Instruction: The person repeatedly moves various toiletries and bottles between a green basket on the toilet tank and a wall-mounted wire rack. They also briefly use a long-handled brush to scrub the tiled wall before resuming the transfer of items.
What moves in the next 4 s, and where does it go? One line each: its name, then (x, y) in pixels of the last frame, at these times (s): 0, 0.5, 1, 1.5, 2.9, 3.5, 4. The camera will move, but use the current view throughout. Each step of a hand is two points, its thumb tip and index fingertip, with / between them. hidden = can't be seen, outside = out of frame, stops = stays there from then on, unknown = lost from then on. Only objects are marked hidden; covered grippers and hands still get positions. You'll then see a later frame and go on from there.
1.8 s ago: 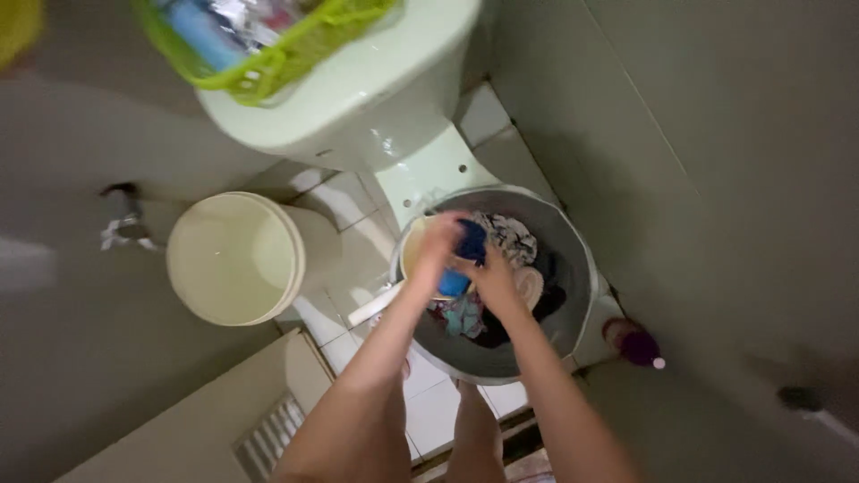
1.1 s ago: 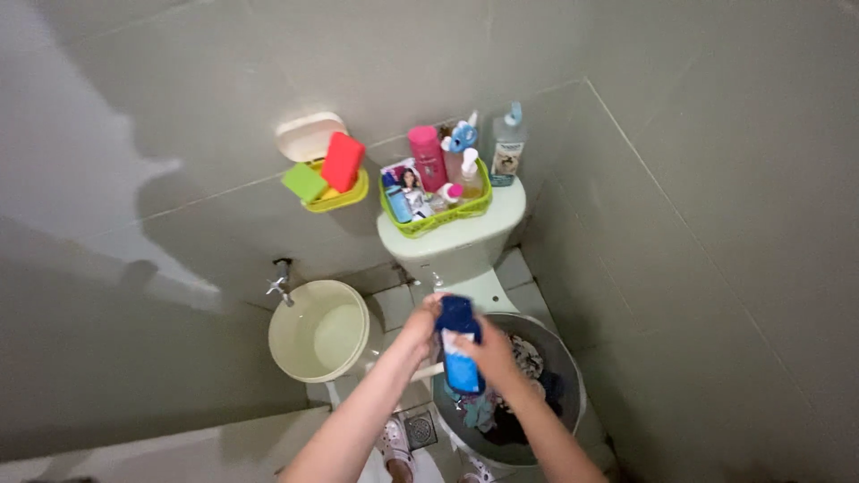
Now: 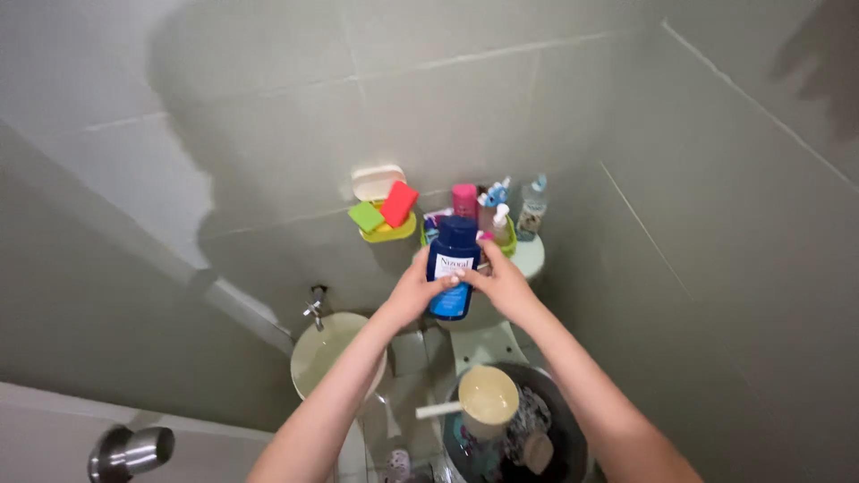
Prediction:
dark blue Nizoral shampoo bottle: (454, 270) (376, 71) outside outside hidden hidden hidden
left hand: (456, 280)/(447, 246) (375, 84)/(357, 31) outside unknown
right hand: (461, 273)/(473, 240) (388, 89)/(397, 24) outside unknown

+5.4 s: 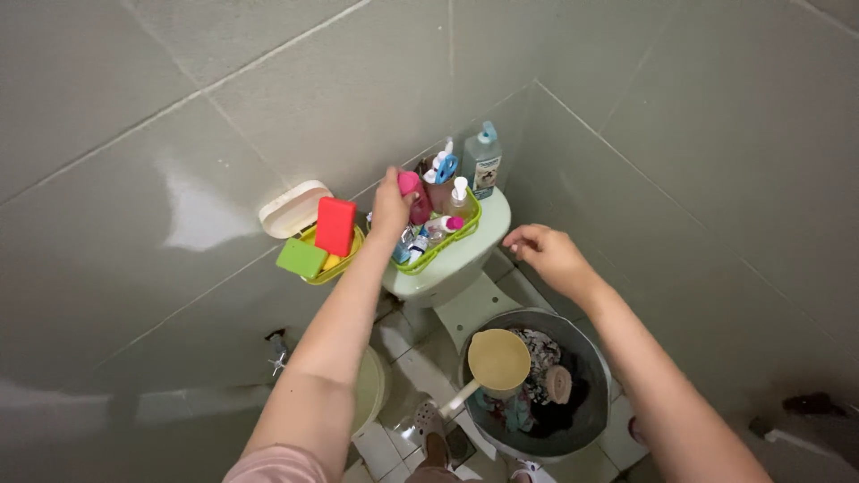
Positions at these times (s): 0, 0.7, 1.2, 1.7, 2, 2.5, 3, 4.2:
small white bottle with pink cap: (444, 227) (451, 226) (470, 266) (463, 328) (445, 345) (456, 347) (471, 326) (472, 314)
left hand: (415, 194)/(402, 174) (404, 239)/(413, 219) (476, 286)/(473, 260) (468, 326)/(465, 315) (452, 345)/(448, 332) (450, 336)/(456, 335) (475, 324)/(474, 318) (468, 292)/(475, 283)
right hand: (516, 250)/(509, 243) (462, 228)/(465, 218) (472, 263)/(473, 252) (518, 345)/(515, 341) (519, 341)/(511, 339) (472, 330)/(462, 335) (504, 323)/(496, 325) (458, 306)/(467, 268)

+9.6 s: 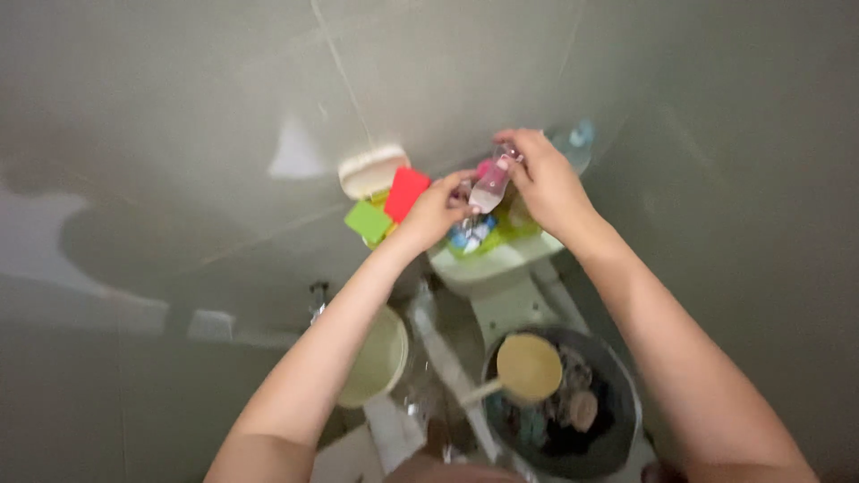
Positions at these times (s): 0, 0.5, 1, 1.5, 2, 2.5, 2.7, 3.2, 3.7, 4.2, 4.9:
small clear pH Care bottle: (493, 181) (492, 80) hidden hidden hidden hidden hidden hidden hidden hidden hidden
left hand: (475, 214)/(477, 176) (463, 155)/(465, 68) outside unknown
right hand: (507, 164)/(500, 141) (508, 26)/outside unknown

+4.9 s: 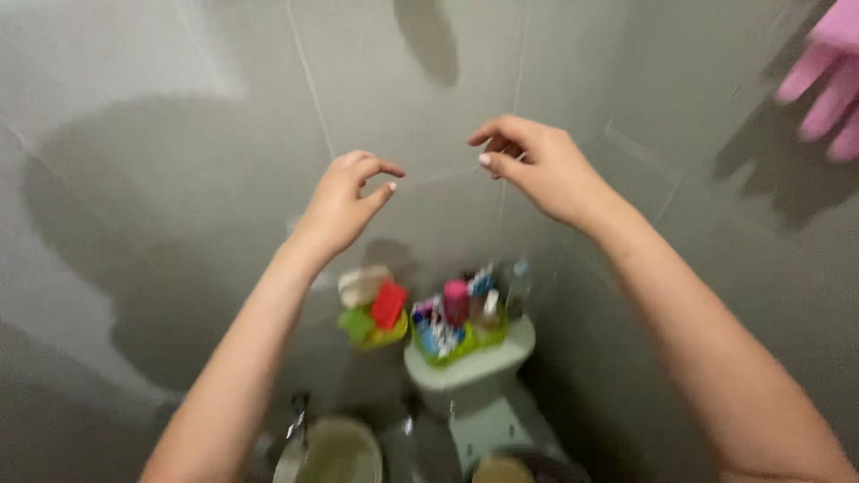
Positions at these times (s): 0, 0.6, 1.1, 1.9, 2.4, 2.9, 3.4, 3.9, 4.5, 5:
small blue spray bottle with white top: (446, 352) (446, 352) (441, 342) (433, 327) (420, 275) (398, 257) (375, 239) (367, 230) (321, 147) outside
left hand: (391, 189)/(396, 174) (420, 359)/(428, 345) (389, 390)/(397, 379) (396, 377)/(404, 366) (418, 305)/(418, 269) (387, 291)/(397, 253) (368, 276)/(379, 241) (359, 259)/(372, 235) (312, 170)/(331, 155) outside
right hand: (487, 161)/(480, 144) (460, 341)/(454, 334) (451, 354)/(446, 355) (442, 338)/(434, 325) (421, 280)/(410, 264) (407, 253)/(393, 231) (387, 237)/(373, 209) (378, 229)/(364, 196) (329, 142)/(315, 92) outside

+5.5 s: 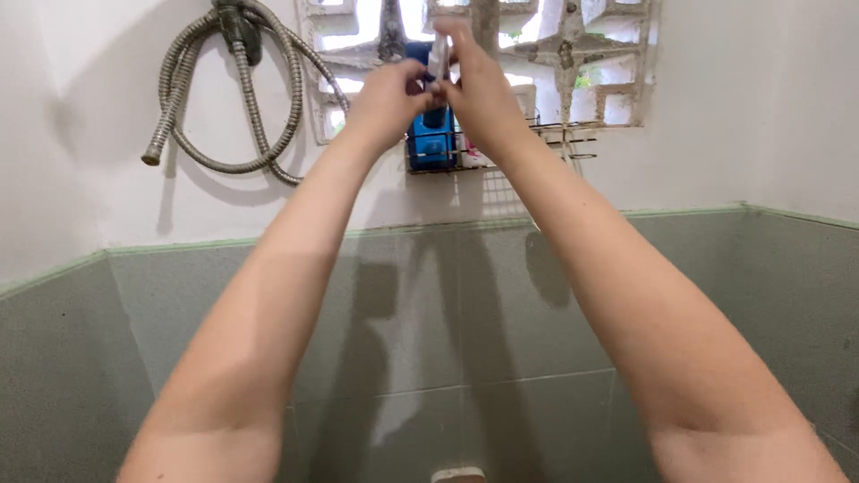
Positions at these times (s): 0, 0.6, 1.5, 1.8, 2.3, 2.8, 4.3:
left hand: (440, 98)/(426, 80) (430, 112)/(416, 98) (407, 226)/(401, 222) (420, 314)/(420, 311) outside/(449, 482) outside outside/(542, 464)
right hand: (441, 82)/(439, 22) (432, 98)/(429, 57) (464, 234)/(457, 222) (487, 317)/(483, 307) (515, 465)/(510, 452) outside outside

